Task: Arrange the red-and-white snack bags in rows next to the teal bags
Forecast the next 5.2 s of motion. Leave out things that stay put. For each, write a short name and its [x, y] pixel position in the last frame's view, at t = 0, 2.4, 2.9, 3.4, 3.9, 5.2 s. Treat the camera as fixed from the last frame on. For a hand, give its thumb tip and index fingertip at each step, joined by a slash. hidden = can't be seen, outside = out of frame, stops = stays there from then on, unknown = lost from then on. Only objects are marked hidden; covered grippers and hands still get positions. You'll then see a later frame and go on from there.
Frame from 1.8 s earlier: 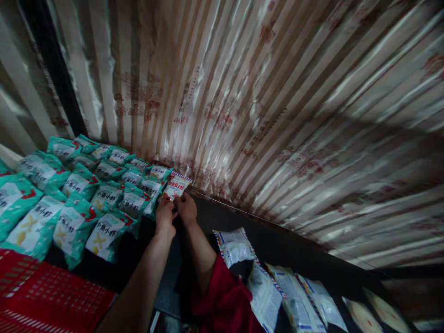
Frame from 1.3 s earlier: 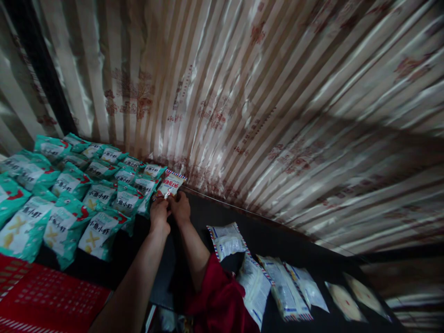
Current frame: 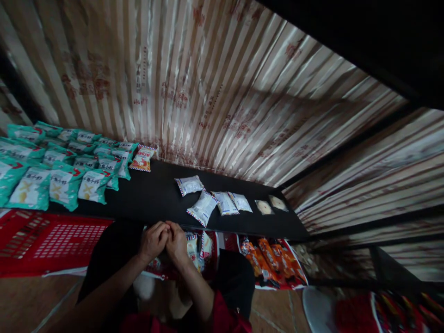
red-and-white snack bag: hidden [182, 258] [183, 257] [183, 257] [181, 261] [180, 269]
left hand: [165, 230]/[171, 232] [157, 291]/[161, 280] [162, 283]/[161, 280] [165, 282]/[164, 280] [158, 284]/[156, 285] unknown
right hand: [171, 230]/[165, 223] [186, 268]/[189, 248] [183, 273]/[187, 249] [183, 273]/[187, 249] [181, 278]/[185, 253] [181, 289]/[183, 263]

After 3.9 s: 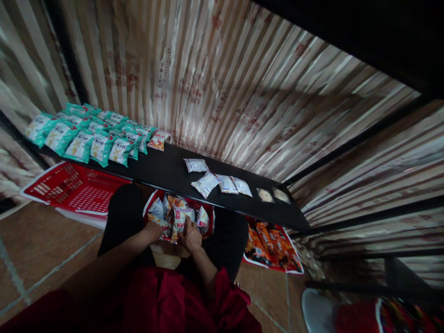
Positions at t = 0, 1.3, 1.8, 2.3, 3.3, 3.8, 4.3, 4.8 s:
red-and-white snack bag: [182, 222] [181, 228] [179, 223] [178, 212] [169, 193] [168, 191] [162, 188] [158, 183]
right hand: [181, 234]/[187, 217] [180, 242]/[184, 224] [181, 232]/[187, 217] [179, 222]/[185, 205] [174, 191]/[170, 193] [174, 188]/[168, 190] [166, 185]/[162, 190] unknown

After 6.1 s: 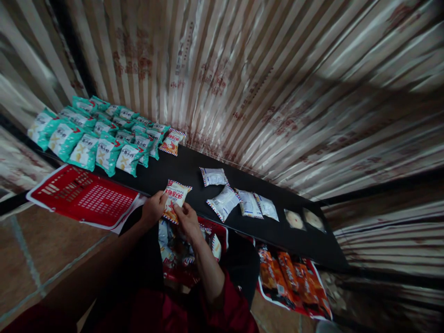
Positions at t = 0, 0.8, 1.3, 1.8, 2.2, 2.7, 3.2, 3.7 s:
red-and-white snack bag: [174, 201] [168, 189] [169, 182] [170, 174] [169, 166] [169, 163] [169, 160] [171, 155]
left hand: [166, 194]/[167, 197] [160, 186]/[162, 187] [161, 181]/[161, 180] [159, 174]/[160, 171] [161, 174]/[161, 166] [161, 171]/[161, 163] [161, 167]/[161, 160] [163, 167]/[164, 158]
right hand: [175, 205]/[175, 202] [166, 197]/[170, 191] [169, 187]/[170, 188] [169, 180]/[170, 180] [169, 173]/[170, 174] [169, 171]/[170, 171] [169, 167]/[169, 167] [171, 162]/[172, 160]

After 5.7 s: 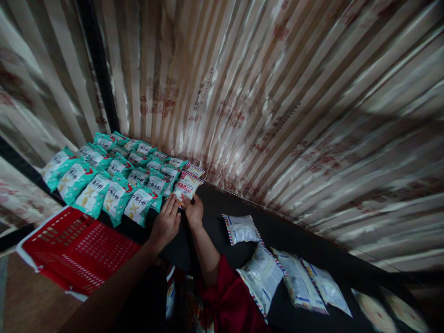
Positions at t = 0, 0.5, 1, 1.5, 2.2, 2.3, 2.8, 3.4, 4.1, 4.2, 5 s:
red-and-white snack bag: [262, 278] [262, 278] [262, 278] [262, 278] [262, 278] [263, 272] [260, 268] [247, 275] [240, 275] [239, 275] [239, 281]
left hand: [178, 214]/[180, 200] [177, 215]/[181, 202] [177, 216]/[181, 203] [177, 221]/[183, 213] [230, 280]/[239, 268] [241, 292]/[250, 278] [257, 306]/[261, 285] outside/[259, 307] outside/[259, 312] outside/[260, 316] [234, 310]/[246, 294]
right hand: [186, 198]/[187, 196] [185, 199]/[191, 192] [185, 202]/[192, 195] [186, 220]/[191, 208] [250, 284]/[246, 265] [262, 293]/[261, 274] [268, 302]/[272, 284] [269, 316]/[266, 289] [267, 306]/[258, 285] [265, 303]/[257, 283] [260, 290]/[249, 275]

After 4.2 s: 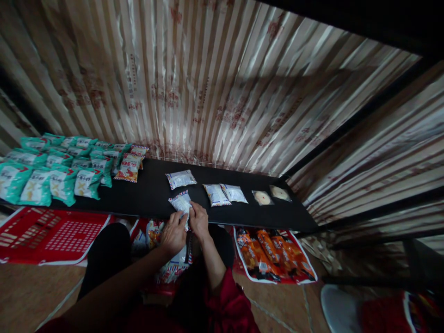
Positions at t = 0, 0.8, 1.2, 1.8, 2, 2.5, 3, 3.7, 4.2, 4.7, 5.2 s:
red-and-white snack bag: [182, 204] [183, 209] [183, 208] [180, 208] [182, 208] [183, 209] [180, 211] [169, 212] [162, 211] [158, 213] [146, 216]
left hand: [182, 228]/[188, 215] [172, 218]/[180, 209] [173, 213]/[179, 206] [171, 216]/[177, 209] [172, 217]/[179, 210] [172, 217]/[179, 207] [168, 219]/[178, 211] [162, 219]/[161, 207] [156, 212]/[149, 194] [145, 219]/[148, 213] [134, 218]/[135, 217]
right hand: [192, 208]/[189, 202] [192, 205]/[186, 201] [192, 205]/[185, 201] [188, 211]/[184, 203] [184, 222]/[185, 207] [188, 219]/[186, 207] [183, 222]/[183, 209] [175, 218]/[175, 208] [163, 218]/[166, 208] [158, 214]/[158, 212] [146, 215]/[146, 215]

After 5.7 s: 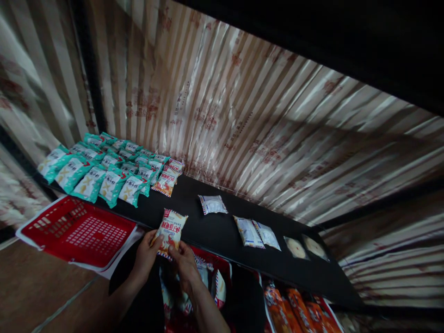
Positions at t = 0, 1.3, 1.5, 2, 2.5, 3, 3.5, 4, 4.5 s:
red-and-white snack bag: [170, 232] [179, 253] [177, 268] [167, 264] [163, 251] [164, 237] [163, 232] [164, 223] [166, 218]
left hand: [164, 234]/[160, 232] [173, 256]/[168, 245] [181, 252]/[176, 243] [170, 238]/[164, 242] [164, 230]/[162, 236] [160, 248]/[158, 235] [157, 241]/[157, 229] [158, 230]/[159, 220] [156, 224]/[157, 215]
right hand: [168, 245]/[169, 241] [191, 241]/[187, 241] [190, 249]/[185, 247] [180, 254]/[172, 250] [167, 256]/[166, 250] [167, 241]/[168, 239] [164, 242]/[165, 235] [166, 228]/[165, 226] [165, 222]/[167, 222]

